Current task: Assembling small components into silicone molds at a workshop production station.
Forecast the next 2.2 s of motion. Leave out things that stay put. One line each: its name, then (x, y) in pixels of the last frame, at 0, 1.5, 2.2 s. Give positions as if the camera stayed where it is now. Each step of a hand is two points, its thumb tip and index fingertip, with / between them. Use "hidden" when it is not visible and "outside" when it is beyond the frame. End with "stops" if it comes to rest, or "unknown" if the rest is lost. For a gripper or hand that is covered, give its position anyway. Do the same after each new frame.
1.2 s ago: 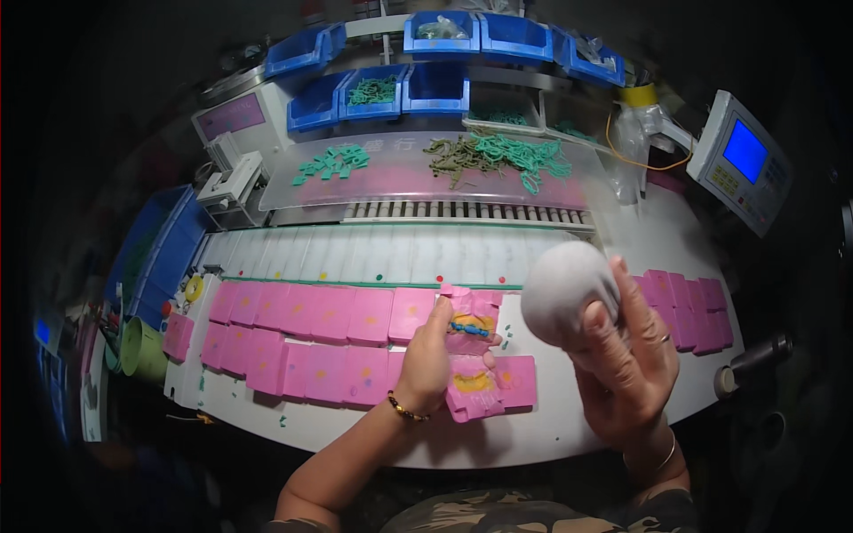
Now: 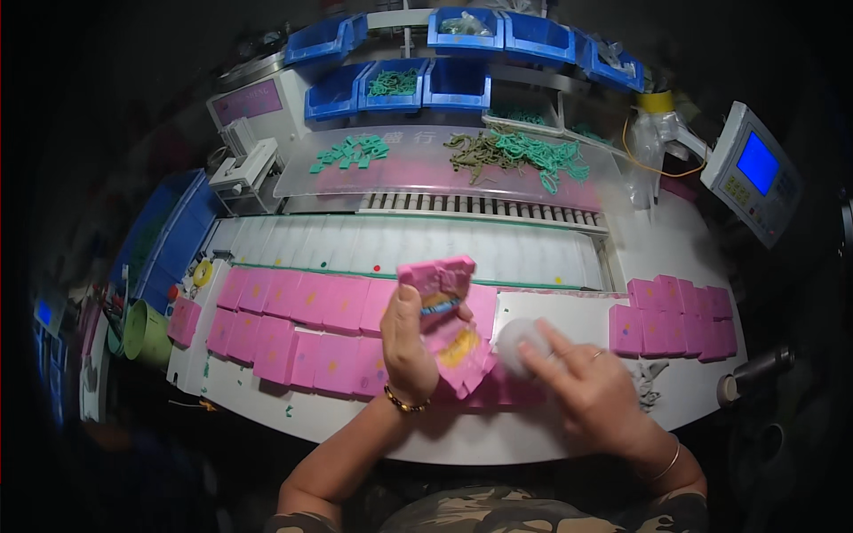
pink silicone mold: (446, 324) (358, 229) (344, 224)
gray cloth powder pouch: (530, 352) (598, 351) (598, 351)
left hand: (401, 287)/(450, 290) (365, 245)/(346, 228) (433, 300)/(428, 269)
right hand: (560, 389)/(528, 349) (575, 324)/(578, 292) (523, 407)/(526, 346)

